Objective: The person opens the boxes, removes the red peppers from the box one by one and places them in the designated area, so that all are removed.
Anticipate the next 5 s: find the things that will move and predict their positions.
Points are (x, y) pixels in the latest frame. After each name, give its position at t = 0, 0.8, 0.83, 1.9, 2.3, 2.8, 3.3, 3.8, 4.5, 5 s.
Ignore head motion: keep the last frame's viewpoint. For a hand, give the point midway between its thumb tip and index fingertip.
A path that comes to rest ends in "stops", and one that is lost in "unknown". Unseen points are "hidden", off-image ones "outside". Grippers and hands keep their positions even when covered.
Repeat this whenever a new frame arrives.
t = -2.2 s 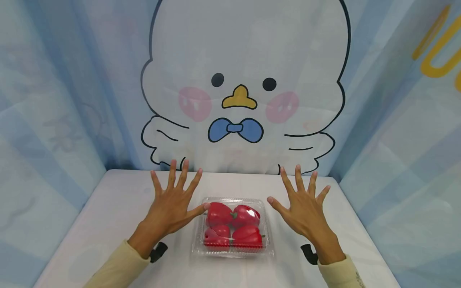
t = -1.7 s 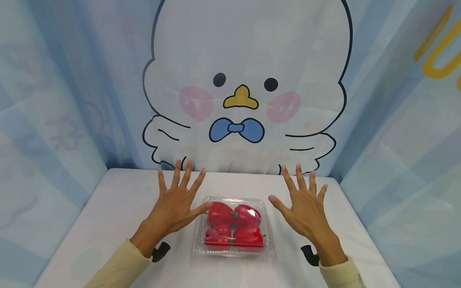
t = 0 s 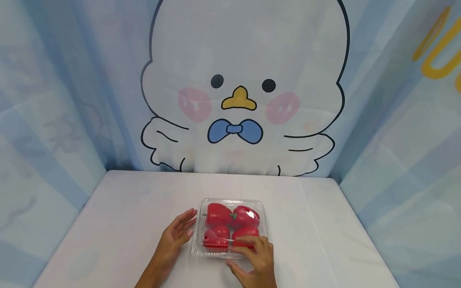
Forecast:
clear plastic clamshell box lid: (232, 226) (232, 226) (232, 226) (231, 223) (232, 221) (232, 218) (231, 213) (230, 211) (229, 195) (230, 188)
left hand: (196, 217) (198, 222) (198, 222) (198, 223) (201, 226) stops
right hand: (228, 251) (231, 254) (231, 254) (232, 251) (234, 248) (236, 241) (236, 234) (237, 230) (244, 197) (259, 184)

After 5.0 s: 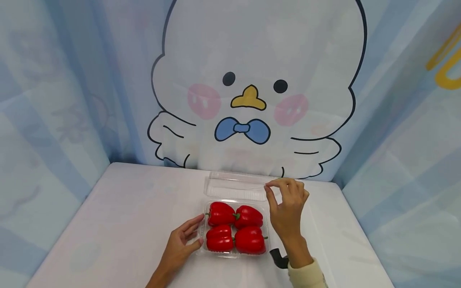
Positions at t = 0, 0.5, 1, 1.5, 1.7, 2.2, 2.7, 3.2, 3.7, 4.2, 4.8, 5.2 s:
clear plastic clamshell box lid: (237, 187) (239, 184) (239, 181) (239, 178) (240, 177) (237, 174) (235, 177) (234, 183) stops
right hand: (267, 185) (272, 178) (273, 177) (273, 177) (271, 176) (267, 180) (264, 185) (263, 188) (263, 188) (264, 185) (252, 196) (248, 205)

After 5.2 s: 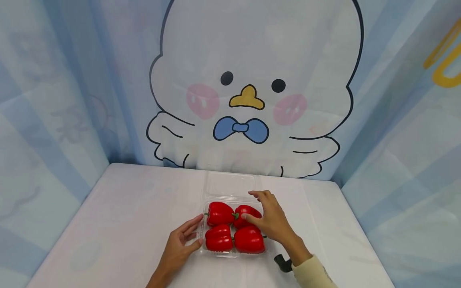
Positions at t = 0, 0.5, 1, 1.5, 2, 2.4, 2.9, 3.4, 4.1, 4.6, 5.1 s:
red bell pepper: (248, 216) (248, 216) (247, 215) (247, 215) (249, 213) (250, 211) (253, 207) (263, 202) (277, 200) (284, 203) (287, 209)
right hand: (247, 204) (243, 212) (242, 214) (242, 213) (244, 211) (247, 208) (251, 203) (260, 198) (275, 196) (283, 199) (285, 203)

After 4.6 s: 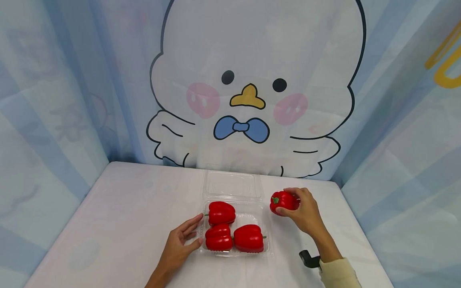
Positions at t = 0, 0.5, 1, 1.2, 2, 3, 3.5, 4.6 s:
red bell pepper: (285, 203) (288, 209) (286, 212) stops
right hand: (283, 199) (285, 203) (284, 206) (284, 207) (282, 205) (270, 209) (259, 220) (244, 234)

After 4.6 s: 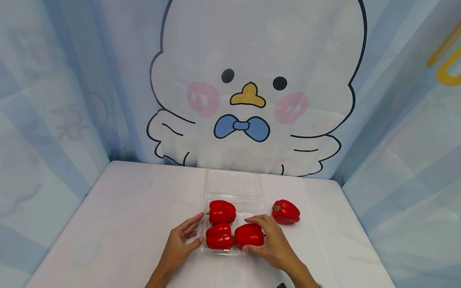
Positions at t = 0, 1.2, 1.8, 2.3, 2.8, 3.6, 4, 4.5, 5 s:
red bell pepper: (250, 237) (252, 234) (262, 229) (273, 228) (285, 230) (293, 238) stops
right hand: (245, 232) (248, 230) (257, 224) (269, 222) (282, 224) (291, 231) (291, 232) (289, 231) (290, 228)

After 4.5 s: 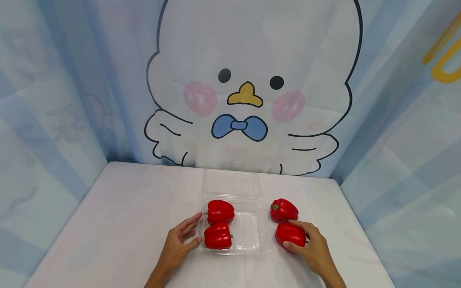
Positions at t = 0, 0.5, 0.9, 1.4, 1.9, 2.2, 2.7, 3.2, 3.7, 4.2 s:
right hand: (288, 231) (288, 227) (287, 222) (276, 219) (256, 225) (245, 228) (231, 234) (222, 234) (217, 232) (217, 232)

